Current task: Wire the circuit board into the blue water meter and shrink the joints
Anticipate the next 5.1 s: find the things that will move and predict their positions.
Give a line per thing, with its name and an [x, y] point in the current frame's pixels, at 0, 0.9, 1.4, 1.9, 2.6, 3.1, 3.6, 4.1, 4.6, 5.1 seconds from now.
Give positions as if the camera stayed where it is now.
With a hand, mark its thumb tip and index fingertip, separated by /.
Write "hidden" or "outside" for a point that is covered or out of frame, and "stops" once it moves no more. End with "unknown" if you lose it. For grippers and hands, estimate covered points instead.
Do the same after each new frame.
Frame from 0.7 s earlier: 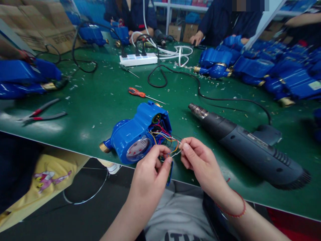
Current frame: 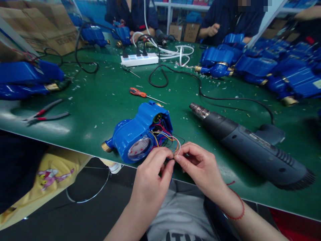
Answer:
left hand: [170, 161]/[174, 160] [169, 158]/[173, 161] [169, 160]/[172, 161] [168, 158]/[169, 154] [165, 159]/[168, 160] [166, 156]/[168, 159] [165, 155]/[168, 155] [169, 159]/[171, 163] [167, 158]/[171, 161] [168, 155]/[172, 159]
right hand: [175, 157]/[176, 161] [194, 149]/[194, 157] [178, 151]/[178, 158] [183, 144]/[177, 138] [182, 147]/[184, 142] [174, 149]/[175, 156] [176, 148]/[175, 153] [175, 150]/[178, 154] [175, 149]/[178, 155] [172, 146]/[176, 154]

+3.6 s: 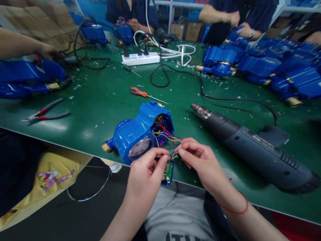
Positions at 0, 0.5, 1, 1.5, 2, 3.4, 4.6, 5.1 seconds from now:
left hand: [166, 156]/[169, 156] [170, 160]/[172, 164] [168, 159]/[172, 163] [169, 156]/[173, 161] [169, 157]/[172, 161] [170, 155]/[171, 163] [169, 161]/[174, 164] [166, 155]/[170, 152]
right hand: [178, 149]/[176, 154] [176, 151]/[179, 155] [177, 150]/[180, 156] [173, 147]/[177, 155] [173, 157]/[174, 158] [184, 150]/[178, 146] [177, 141]/[176, 146] [175, 150]/[178, 154]

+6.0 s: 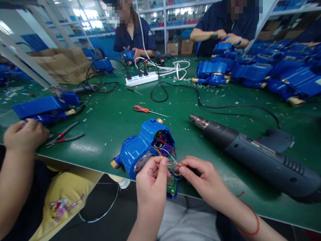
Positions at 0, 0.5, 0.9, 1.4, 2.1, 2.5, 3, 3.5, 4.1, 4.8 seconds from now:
bundle of thin coloured wires: [171, 159] [171, 157] [169, 156] [172, 154] [170, 148] [173, 149] stops
left hand: [166, 159]/[168, 163] [170, 161]/[169, 165] [170, 161]/[170, 165] [168, 160]/[171, 158] [170, 170]/[172, 161] [171, 165]/[173, 168] [170, 161]/[171, 165] [173, 164]/[175, 168] [176, 164]/[176, 169] [171, 162]/[172, 167]
right hand: [178, 168]/[179, 180] [180, 161]/[177, 171] [164, 149]/[167, 156] [170, 139]/[169, 156] [170, 146]/[174, 150] [174, 162]/[174, 161] [176, 159]/[178, 164] [180, 166]/[182, 169] [179, 159]/[182, 154] [179, 162]/[180, 165]

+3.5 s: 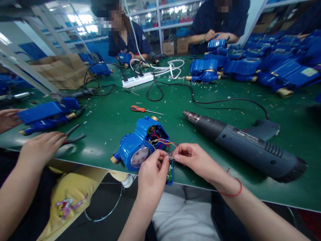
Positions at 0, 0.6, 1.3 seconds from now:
right hand: [172, 157]/[175, 160] [171, 151]/[174, 147] [172, 154]/[174, 157]

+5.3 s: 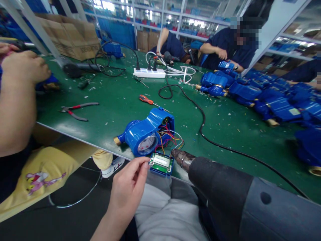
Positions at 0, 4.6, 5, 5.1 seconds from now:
green circuit board in blue tray: [161, 164] [162, 163] [167, 165] [168, 164]
left hand: [147, 165]/[150, 162] [151, 160]/[154, 159] [163, 155]/[166, 152] [165, 153]/[168, 149]

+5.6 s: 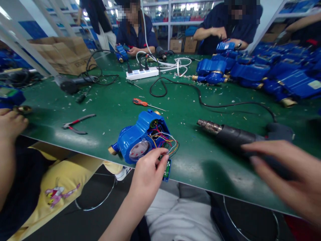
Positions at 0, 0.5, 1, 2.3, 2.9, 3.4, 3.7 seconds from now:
left hand: [165, 156]/[167, 154] [165, 156]/[168, 158] [166, 156]/[168, 159] [170, 151]/[170, 156] [164, 151]/[165, 154] [163, 152]/[166, 154] [162, 153]/[165, 157]

